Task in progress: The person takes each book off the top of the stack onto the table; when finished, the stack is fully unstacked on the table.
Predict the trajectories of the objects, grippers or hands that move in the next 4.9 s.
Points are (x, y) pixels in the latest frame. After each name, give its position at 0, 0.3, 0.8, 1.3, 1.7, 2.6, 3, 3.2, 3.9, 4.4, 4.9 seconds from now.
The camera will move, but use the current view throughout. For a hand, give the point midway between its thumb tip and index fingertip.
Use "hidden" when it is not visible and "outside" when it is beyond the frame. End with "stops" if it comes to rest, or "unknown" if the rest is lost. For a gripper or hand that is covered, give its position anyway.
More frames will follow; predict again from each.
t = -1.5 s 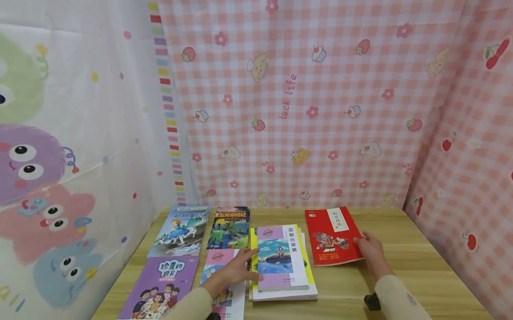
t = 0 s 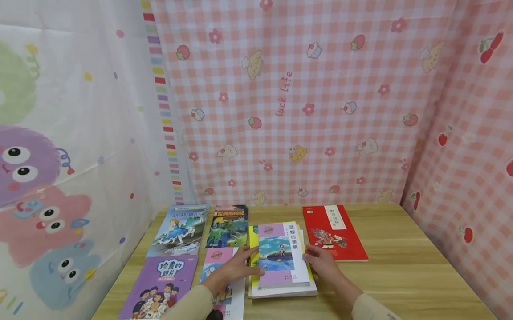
lilac book with whale cover: (283, 254) (284, 254) (286, 254) (287, 254) (290, 256) (299, 247) (311, 238) (321, 235) (363, 224) (381, 228) (374, 229)
right hand: (301, 246) (301, 248) (301, 249) (302, 251) (305, 253) (315, 238) (326, 233) (336, 232) (376, 223) (394, 223) (392, 219)

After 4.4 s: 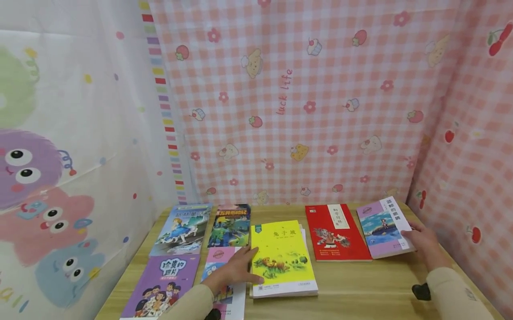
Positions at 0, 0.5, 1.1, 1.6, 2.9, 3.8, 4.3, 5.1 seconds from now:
yellow book: (282, 258) (282, 258) (282, 258) (282, 258) (289, 261) (294, 262) (296, 259) (315, 257)
right hand: (399, 222) (397, 218) (357, 219) (322, 233) (308, 252) (311, 253) (315, 246) (332, 245)

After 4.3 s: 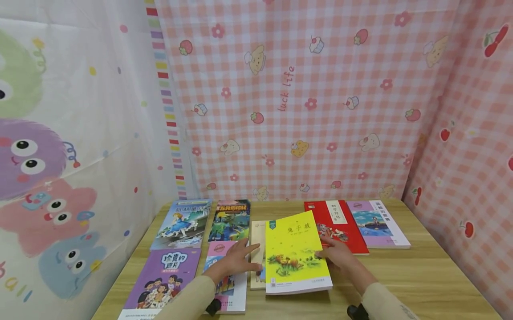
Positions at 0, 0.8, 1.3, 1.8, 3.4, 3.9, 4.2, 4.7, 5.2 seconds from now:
yellow book: (296, 252) (314, 250) (327, 246) (344, 251) hidden (425, 282) stops
right hand: (314, 240) (331, 239) (344, 237) (359, 239) unknown

